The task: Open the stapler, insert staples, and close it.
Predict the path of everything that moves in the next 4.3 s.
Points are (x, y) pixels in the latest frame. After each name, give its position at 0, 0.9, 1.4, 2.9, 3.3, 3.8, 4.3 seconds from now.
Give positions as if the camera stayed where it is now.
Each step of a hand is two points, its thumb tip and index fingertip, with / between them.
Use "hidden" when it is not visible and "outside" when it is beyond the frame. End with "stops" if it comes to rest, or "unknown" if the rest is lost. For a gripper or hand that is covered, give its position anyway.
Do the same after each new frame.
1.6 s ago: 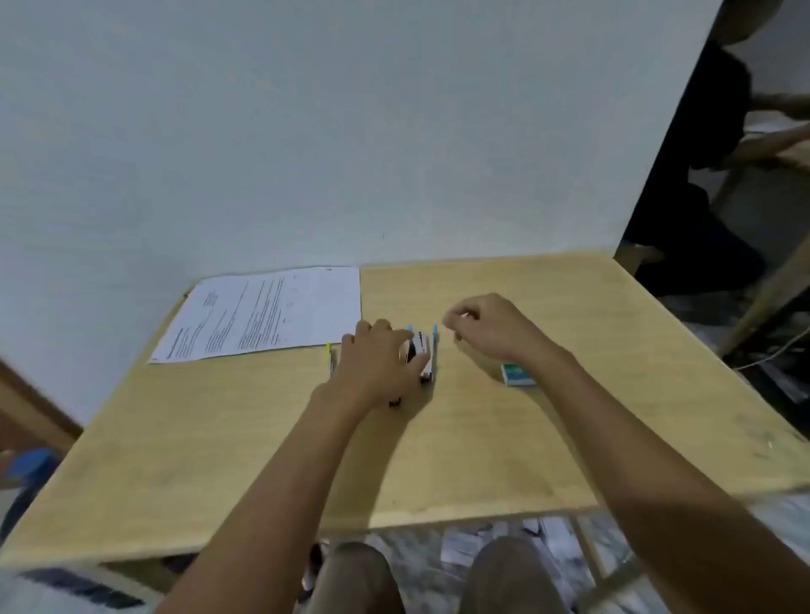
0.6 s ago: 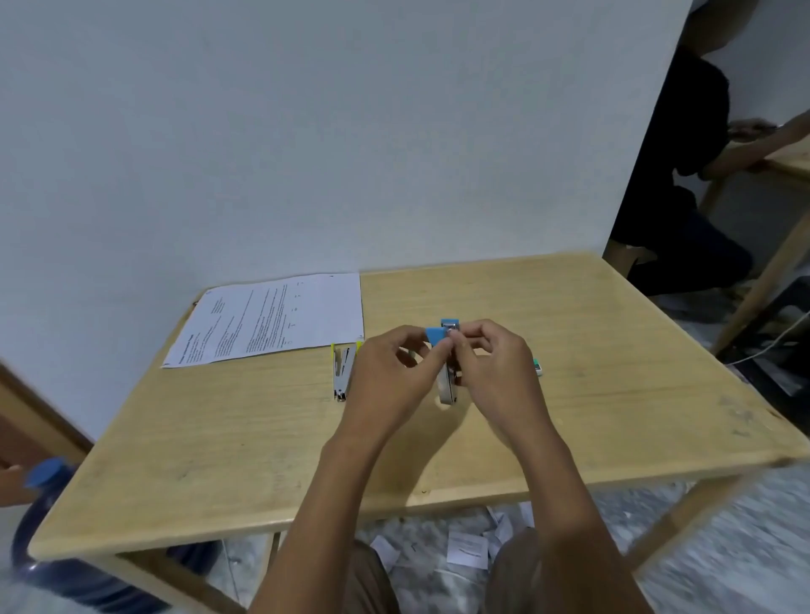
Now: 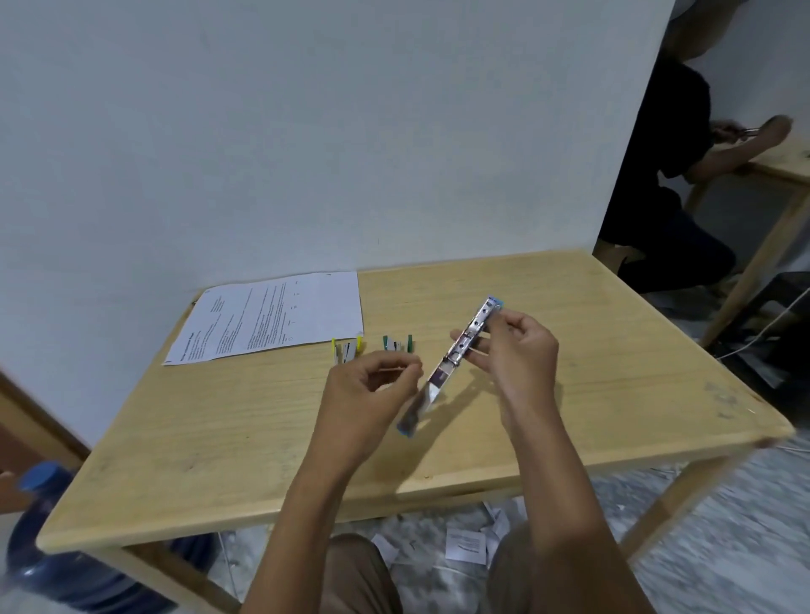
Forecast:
blue-tipped metal stapler: (447, 365) (395, 394) (377, 386) (388, 390) (388, 389) (380, 388) (386, 394)
left hand: (419, 371)/(423, 365) (405, 346)/(430, 356) (379, 337)/(398, 360) (396, 340)/(420, 343) (395, 345)/(417, 348) (390, 344)/(412, 347) (395, 351)/(415, 352)
right hand: (489, 312)/(485, 320) (409, 330)/(405, 325) (399, 358)/(399, 357) (391, 339)/(392, 301) (401, 337)/(391, 309) (399, 329)/(372, 338) (418, 334)/(387, 338)

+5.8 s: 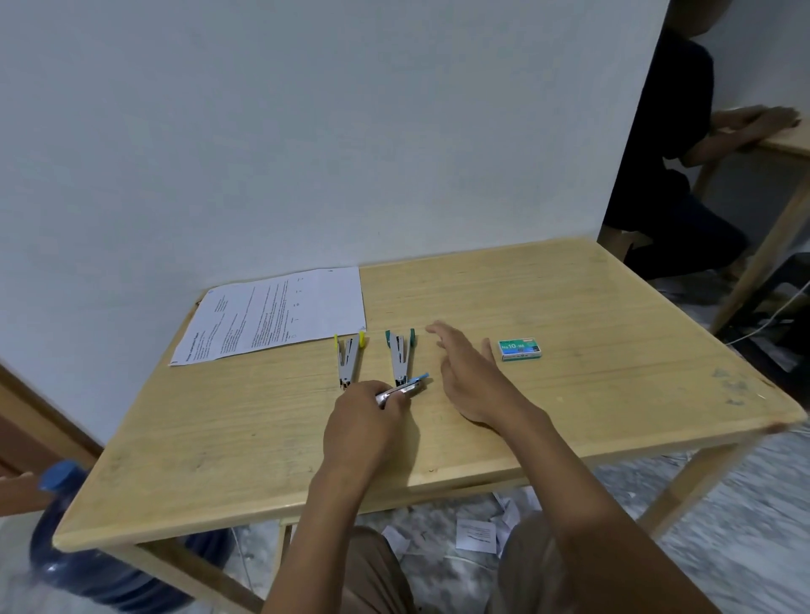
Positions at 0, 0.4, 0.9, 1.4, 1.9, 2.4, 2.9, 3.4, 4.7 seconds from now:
blue-tipped metal stapler: (390, 395) (401, 389) (397, 407) stops
small green and blue staple box: (519, 349) (519, 349) (546, 354) (530, 354) (533, 363) (538, 365) (515, 367) (522, 368) (522, 368)
small strip of staples: hidden hidden hidden hidden hidden hidden hidden (496, 348) (411, 354)
left hand: (398, 388)/(403, 397) (398, 384)/(395, 388) (520, 368)/(498, 333) (508, 365)/(493, 348) (501, 371)/(491, 357) (499, 376)/(481, 352) (495, 373)/(480, 357) (482, 365)/(460, 336) (412, 376)/(431, 369)
right hand: (452, 363)/(426, 328) (517, 323)/(515, 311) (535, 351)/(543, 344) (517, 356)/(523, 351) (515, 372)/(511, 352) (510, 360)/(505, 351) (482, 369)/(494, 377) (490, 355)/(494, 355) (415, 354)/(412, 351)

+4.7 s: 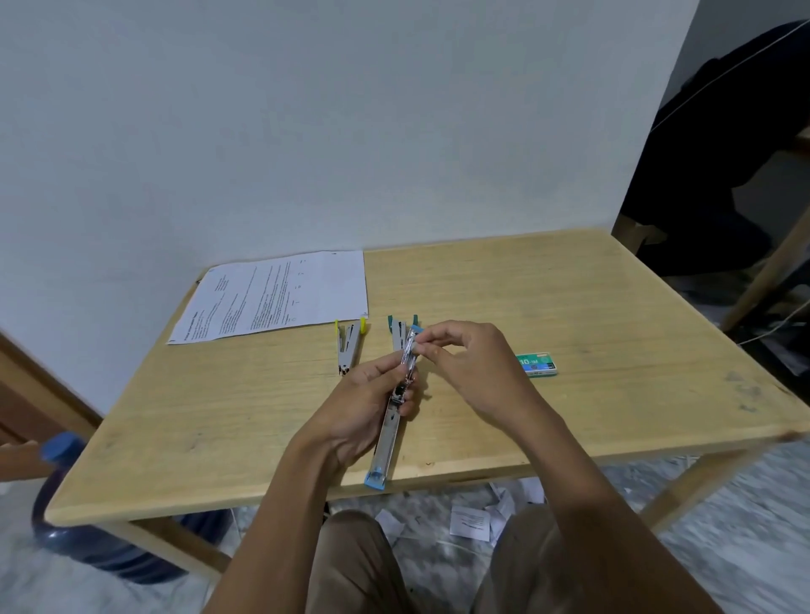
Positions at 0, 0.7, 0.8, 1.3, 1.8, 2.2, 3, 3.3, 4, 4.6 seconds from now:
small strip of staples: (413, 344) (413, 357) (414, 358) (408, 359) (405, 361) (405, 359) hidden hidden hidden hidden
right hand: (416, 344)/(414, 340) (417, 358)/(415, 349) (417, 358)/(414, 349) (409, 355)/(401, 351) (406, 351)/(407, 350) (406, 354)/(403, 354) (429, 348)/(418, 332) (417, 367)/(411, 354) (410, 362)/(408, 359) (413, 378)/(408, 373)

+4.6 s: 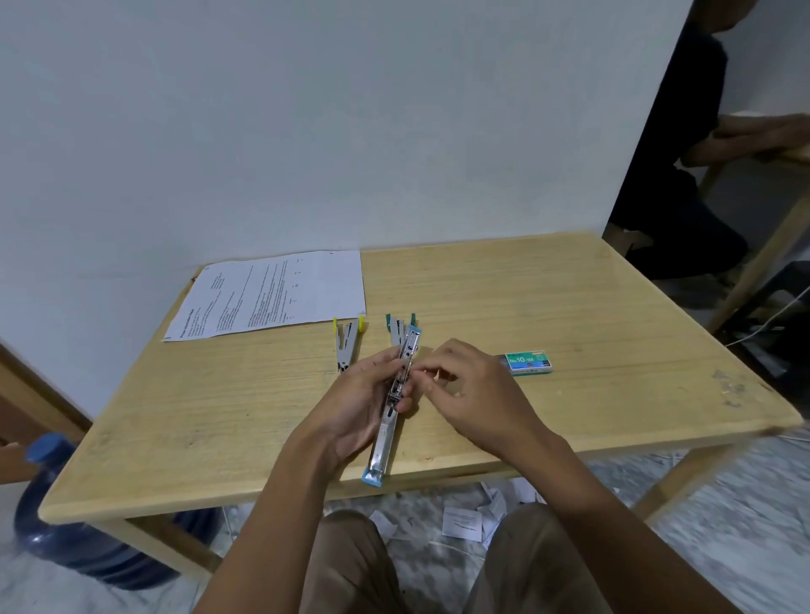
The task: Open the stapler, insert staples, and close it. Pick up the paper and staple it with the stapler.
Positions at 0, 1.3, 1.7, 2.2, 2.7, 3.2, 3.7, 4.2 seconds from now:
blue-tipped metal stapler: (392, 404) (418, 378) (406, 376) (434, 318) (412, 316) (414, 323) (440, 322) (453, 325)
printed white paper: (272, 294) (272, 294) (272, 294) (272, 294) (269, 287) (300, 266) (317, 280) (322, 276)
left hand: (406, 361)/(426, 360) (432, 371)/(447, 369) (416, 366)/(429, 359) (254, 301)/(194, 311) (239, 318)/(187, 318) (285, 295)/(286, 281) (294, 306)/(268, 300) (291, 301)/(285, 308)
right hand: (415, 373)/(410, 368) (422, 324)/(400, 339) (407, 318)/(393, 336) (401, 261)/(404, 288) (377, 269)/(384, 298) (381, 277)/(392, 305) (408, 278)/(416, 304) (424, 279)/(423, 301)

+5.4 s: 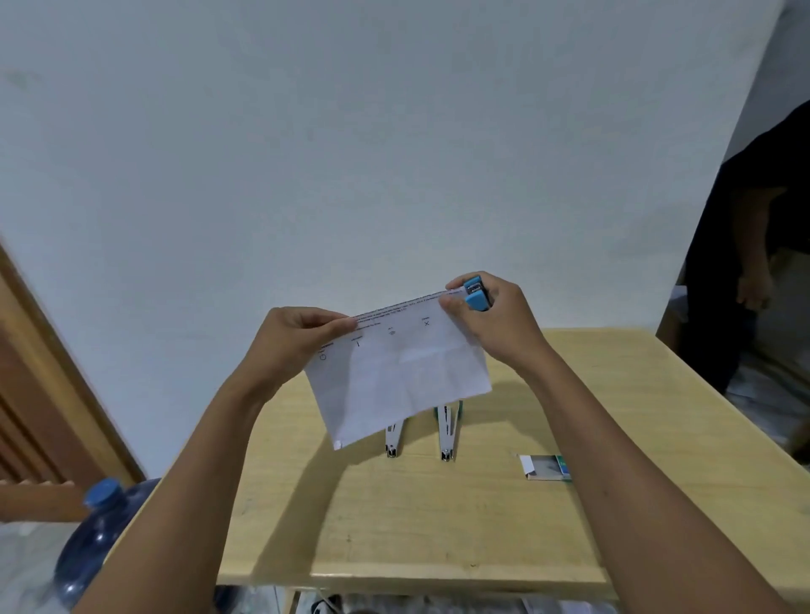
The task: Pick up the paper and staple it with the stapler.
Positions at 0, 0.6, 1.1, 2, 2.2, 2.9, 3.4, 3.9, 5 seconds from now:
blue-tipped metal stapler: (477, 297) (495, 307) (494, 371) (470, 428) (483, 420) (436, 472) (450, 461) (449, 459) (480, 420)
printed white paper: (397, 365) (393, 377) (390, 370) (420, 347) (424, 357) (387, 398) (392, 403) (394, 402) (305, 372)
left hand: (354, 320)/(355, 325) (320, 318)/(326, 324) (334, 352)/(342, 352) (386, 393)/(395, 398) (384, 403)/(386, 417) (405, 409)/(411, 423) (413, 415)/(417, 421) (403, 409)/(409, 415) (295, 391)/(258, 375)
right hand: (443, 295)/(447, 293) (460, 301)/(461, 304) (450, 360)/(453, 356) (434, 395)/(442, 413) (447, 392)/(461, 408) (422, 416)/(415, 441) (437, 402)/(423, 419) (436, 401)/(418, 414) (450, 387)/(447, 390)

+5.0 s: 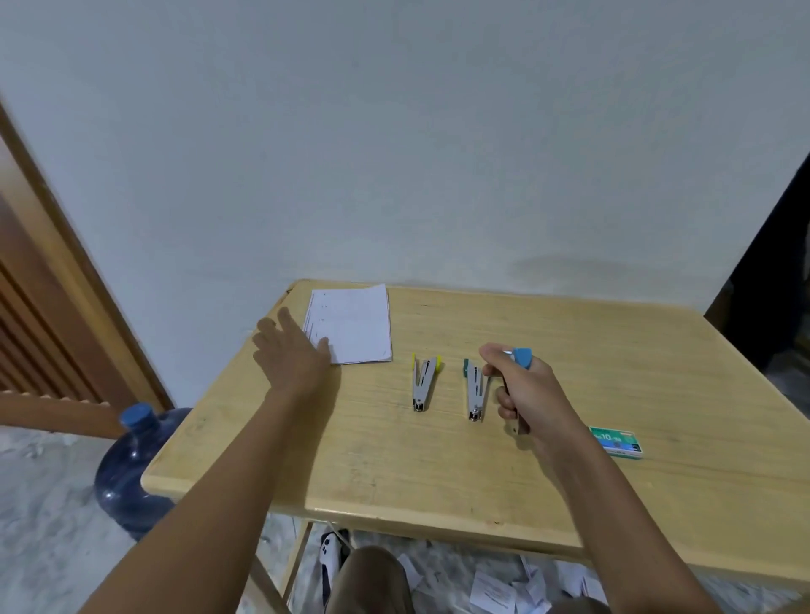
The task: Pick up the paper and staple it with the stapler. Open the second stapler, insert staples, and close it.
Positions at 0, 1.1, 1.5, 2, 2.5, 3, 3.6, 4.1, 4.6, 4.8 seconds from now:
blue-tipped metal stapler: (516, 382) (490, 321) stops
green-tipped metal stapler: (476, 390) (476, 390) (476, 390) (476, 390) (474, 390) (485, 381) (498, 383) (488, 381) (480, 423) (479, 423)
left hand: (322, 338)/(286, 318) (472, 393)/(464, 360) (474, 391)/(464, 360) (475, 392)/(463, 363) (481, 405)/(469, 383) (488, 372)/(492, 370) (496, 374)/(505, 369) (461, 378)/(467, 369) (486, 369)/(494, 387) (483, 370)/(493, 388)
right hand: (485, 347)/(480, 350) (493, 325)/(501, 324) (497, 345)/(504, 329) (494, 325)/(504, 351) (482, 367)/(477, 379) (497, 355)/(493, 349) (507, 351)/(494, 351) (542, 346)/(530, 352) (501, 341)/(496, 333) (495, 353)/(488, 345)

